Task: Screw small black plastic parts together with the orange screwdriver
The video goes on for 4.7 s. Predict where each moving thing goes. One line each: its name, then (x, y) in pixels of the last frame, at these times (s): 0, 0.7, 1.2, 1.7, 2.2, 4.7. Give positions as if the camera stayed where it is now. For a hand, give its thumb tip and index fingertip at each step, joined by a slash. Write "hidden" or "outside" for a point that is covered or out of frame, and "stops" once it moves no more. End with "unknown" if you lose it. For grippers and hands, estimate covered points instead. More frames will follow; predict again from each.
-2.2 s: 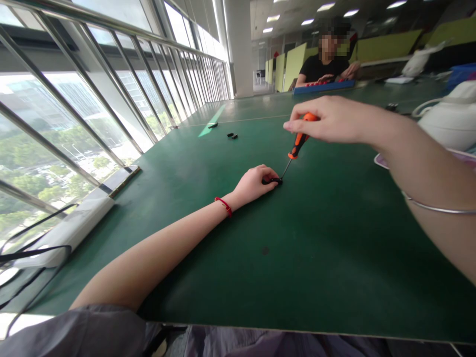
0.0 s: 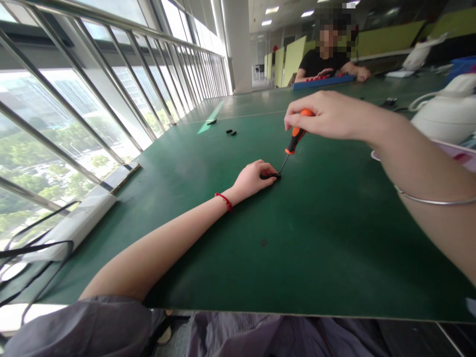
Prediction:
orange and black screwdriver: (295, 139) (293, 137) (294, 138) (294, 139) (292, 139) (274, 158)
right hand: (285, 123)/(290, 129) (287, 134)/(286, 124) (286, 129)/(291, 129) (284, 129)/(291, 128) (290, 136)/(286, 125) (266, 161)/(244, 160)

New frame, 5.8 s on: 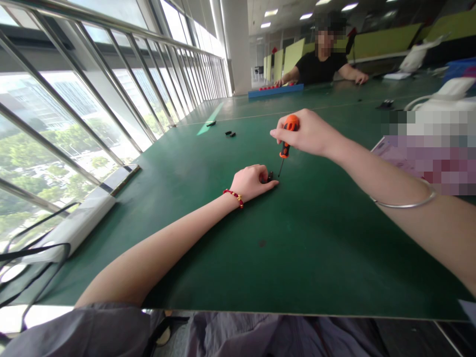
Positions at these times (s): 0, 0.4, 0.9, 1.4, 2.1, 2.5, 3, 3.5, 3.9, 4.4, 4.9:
left hand: (276, 183)/(264, 183) (265, 181)/(277, 173) (271, 180)/(271, 178) stops
right hand: (271, 134)/(282, 143) (274, 129)/(286, 137) (274, 130)/(285, 139) (275, 129)/(286, 138) (279, 125)/(288, 129) (277, 125)/(285, 126) (283, 123)/(291, 129) (279, 127)/(290, 128) (275, 124)/(286, 132) (281, 125)/(284, 129) (278, 127)/(284, 133)

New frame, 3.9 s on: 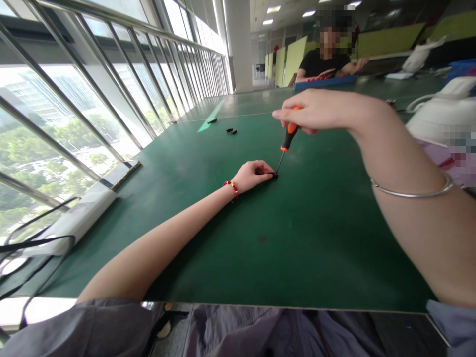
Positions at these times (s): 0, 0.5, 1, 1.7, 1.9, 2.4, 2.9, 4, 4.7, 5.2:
right hand: (278, 120)/(288, 129) (283, 122)/(286, 126) (281, 124)/(287, 130) (277, 127)/(286, 132) (279, 130)/(285, 130) (276, 127)/(282, 129) (277, 126)/(285, 130) (277, 131)/(283, 130) (277, 125)/(285, 123) unknown

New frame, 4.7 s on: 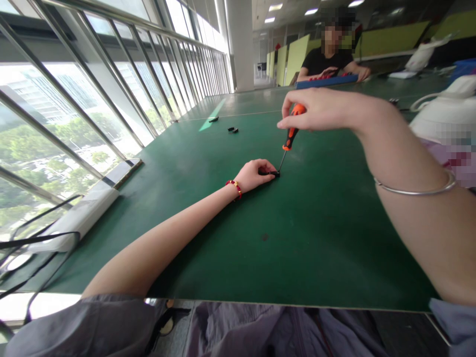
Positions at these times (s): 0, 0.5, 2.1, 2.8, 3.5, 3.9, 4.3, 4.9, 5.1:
orange and black screwdriver: (291, 136) hidden (296, 140) (287, 169) (286, 171) (286, 166) (286, 169) (291, 165) (288, 169)
left hand: (274, 178)/(275, 175) (274, 178)/(275, 175) (276, 176)/(275, 176) (275, 177)/(276, 174) (275, 176)/(276, 174) (275, 175)/(277, 172) (275, 176)/(275, 175) (275, 181)/(275, 181) (266, 180)/(266, 180)

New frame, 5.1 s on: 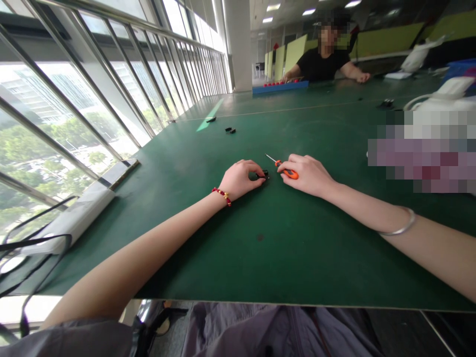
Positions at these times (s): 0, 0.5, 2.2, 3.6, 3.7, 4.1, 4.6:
orange and black screwdriver: (285, 169) (284, 170) hidden (293, 169) (291, 168) (295, 166) (301, 169)
small black plastic part: (263, 176) (156, 167) (141, 182) (251, 165) (261, 165) (266, 170) (264, 169)
left hand: (262, 180)/(263, 180) (161, 173)/(157, 172) (142, 180)/(137, 181) (250, 169)/(251, 165) (259, 168)/(262, 166) (266, 172)/(270, 171) (263, 172)/(267, 171)

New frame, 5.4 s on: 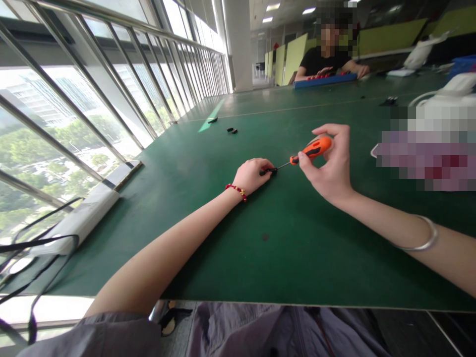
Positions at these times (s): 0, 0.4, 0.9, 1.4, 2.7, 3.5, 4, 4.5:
orange and black screwdriver: (307, 153) (291, 135) stops
right hand: (299, 153)/(311, 134) (284, 113)/(294, 126) (281, 115)/(285, 119) (288, 121)/(287, 113) (291, 128)/(287, 122) (284, 119)/(289, 121) (283, 119)/(290, 124) (286, 124)/(286, 116)

